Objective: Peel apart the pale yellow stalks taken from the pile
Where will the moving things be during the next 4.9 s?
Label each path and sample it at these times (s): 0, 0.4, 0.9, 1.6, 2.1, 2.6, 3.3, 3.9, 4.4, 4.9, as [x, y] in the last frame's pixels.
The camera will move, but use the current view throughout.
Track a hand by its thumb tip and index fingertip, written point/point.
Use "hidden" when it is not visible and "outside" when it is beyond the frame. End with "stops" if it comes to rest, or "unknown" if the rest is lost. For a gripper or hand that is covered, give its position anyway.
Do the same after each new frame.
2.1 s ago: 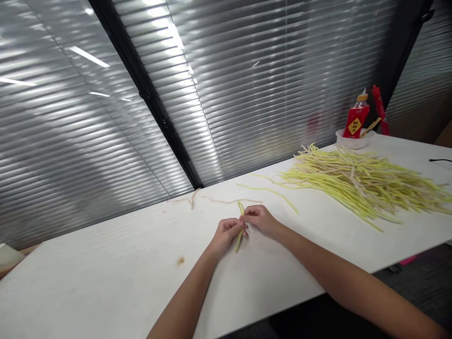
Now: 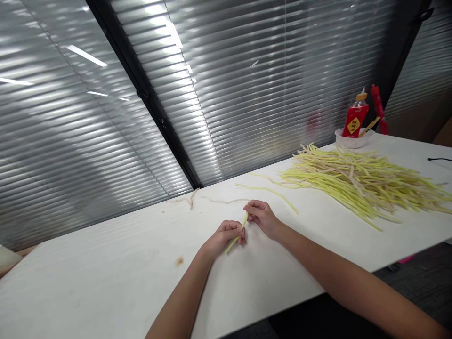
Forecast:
pale yellow pipe-cleaner-like stalk: [243, 227] [241, 225] [245, 210] [238, 211] [236, 215] [235, 216] stops
left hand: [244, 230]/[245, 239] [243, 224]/[246, 232] [237, 216]/[245, 216] [225, 210]/[225, 210] [226, 211]/[226, 211] [230, 213]/[233, 214] [235, 217]/[236, 216] [234, 216]/[236, 217] [232, 215]/[233, 220] [233, 216]/[230, 218]
right hand: [245, 209]/[248, 212] [244, 207]/[244, 207] [244, 206]/[245, 209] [241, 215]/[238, 210] [241, 221]/[234, 217] [239, 222]/[238, 226] [242, 225]/[243, 228] [239, 223]/[237, 230] stops

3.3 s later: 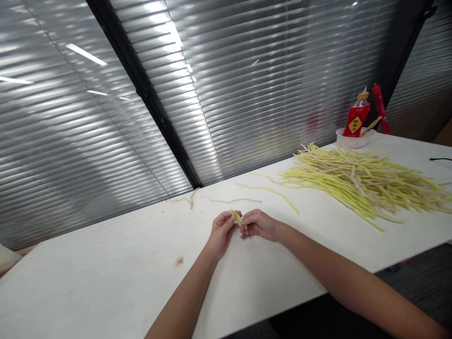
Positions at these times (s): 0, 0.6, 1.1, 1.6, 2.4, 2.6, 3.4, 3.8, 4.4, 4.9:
left hand: [235, 217]/[236, 216] [234, 216]/[236, 216] [233, 215]/[234, 220] [233, 216]/[231, 218] [228, 212]/[227, 209] [228, 212]/[227, 210] [231, 213]/[231, 210] stops
right hand: [242, 225]/[243, 228] [240, 223]/[238, 230] [238, 219]/[240, 229] [238, 221]/[239, 230] [238, 215]/[238, 216] [237, 217]/[236, 215] [240, 217]/[241, 223] [240, 220]/[240, 224] [258, 197]/[260, 190] [264, 198]/[263, 193]

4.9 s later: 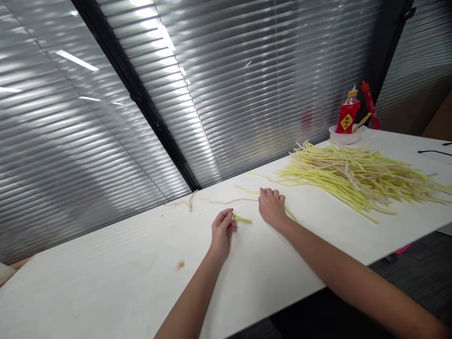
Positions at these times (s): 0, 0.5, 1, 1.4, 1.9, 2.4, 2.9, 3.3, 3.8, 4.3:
pale yellow pipe-cleaner-like stalk: [268, 195] [268, 200] [259, 199] [257, 202] [251, 205] [236, 210] [234, 213] [234, 219] stops
left hand: [231, 213]/[233, 210] [232, 214]/[234, 211] [233, 215]/[234, 211] [243, 223]/[238, 212] [235, 217]/[236, 218] [219, 210]/[220, 207] [214, 209]/[213, 207] [212, 209]/[210, 209] stops
right hand: [262, 198]/[261, 192] [270, 201]/[264, 199] [257, 195]/[256, 193] [251, 199]/[259, 195] [248, 206]/[246, 201] [244, 212]/[236, 212] [241, 217]/[234, 216] [240, 221]/[233, 221] [236, 230]/[232, 222] [239, 222]/[234, 225]

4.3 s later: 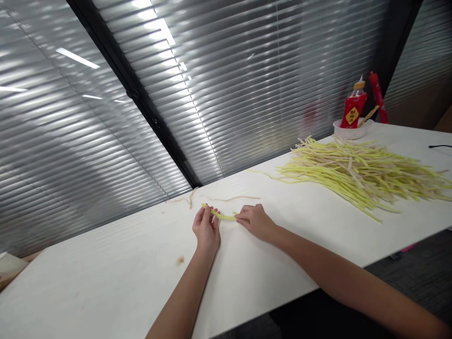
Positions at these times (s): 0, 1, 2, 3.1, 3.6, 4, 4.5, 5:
pale yellow pipe-cleaner-like stalk: [232, 218] [232, 217] [238, 206] [235, 216] [243, 204] [251, 197] [257, 195] [257, 194]
left hand: [209, 207]/[207, 206] [206, 207]/[206, 207] [215, 207]/[212, 209] [209, 206]/[208, 208] [215, 208]/[213, 210] [217, 209]/[216, 209] [219, 208]/[220, 212] [217, 208]/[216, 212]
right hand: [238, 220]/[233, 222] [239, 218]/[234, 220] [244, 203]/[242, 204] [236, 229]/[233, 219] [239, 210]/[242, 205] [247, 198]/[251, 197] [253, 193]/[257, 196] [259, 188]/[260, 189]

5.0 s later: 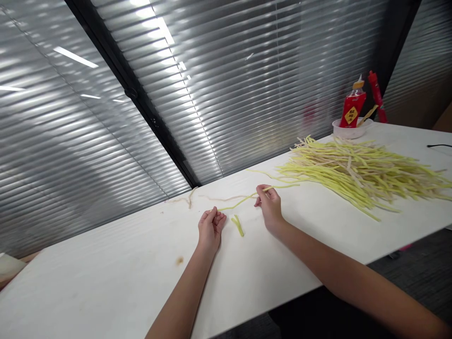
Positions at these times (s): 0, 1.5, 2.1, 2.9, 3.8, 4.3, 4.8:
pale yellow pipe-cleaner-like stalk: [256, 194] [233, 190] [230, 193] [227, 194] [226, 195] [227, 196] [233, 200]
left hand: [216, 208]/[215, 212] [234, 218]/[234, 207] [236, 221]/[239, 216] [236, 221]/[236, 220] [238, 222]/[239, 224] [241, 224]/[243, 228] [238, 218]/[234, 210]
right hand: [258, 187]/[259, 189] [237, 213]/[236, 202] [237, 215]/[234, 205] [236, 212]/[233, 205] [236, 216]/[236, 204] [233, 218]/[232, 222] [235, 212]/[234, 217]

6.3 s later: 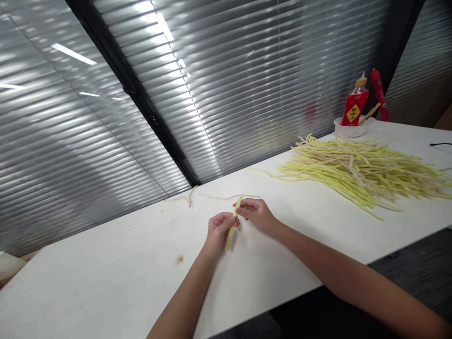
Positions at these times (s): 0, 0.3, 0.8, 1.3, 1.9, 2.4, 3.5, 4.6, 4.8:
pale yellow pipe-cleaner-like stalk: [233, 223] [234, 224] [235, 224] [237, 224] [233, 208] [227, 213] stops
left hand: [237, 218]/[237, 221] [238, 219]/[238, 221] [239, 220]/[239, 223] [240, 219]/[240, 223] [230, 211]/[229, 211] [219, 208]/[219, 208] [219, 208]/[217, 211] [219, 208]/[218, 209] [219, 207]/[221, 206]
right hand: [237, 209]/[234, 208] [238, 207]/[238, 211] [240, 203]/[242, 210] [241, 203]/[240, 207] [240, 206]/[239, 206] [235, 216]/[233, 214] [234, 223]/[230, 214] [235, 219]/[232, 222] [233, 221]/[231, 222]

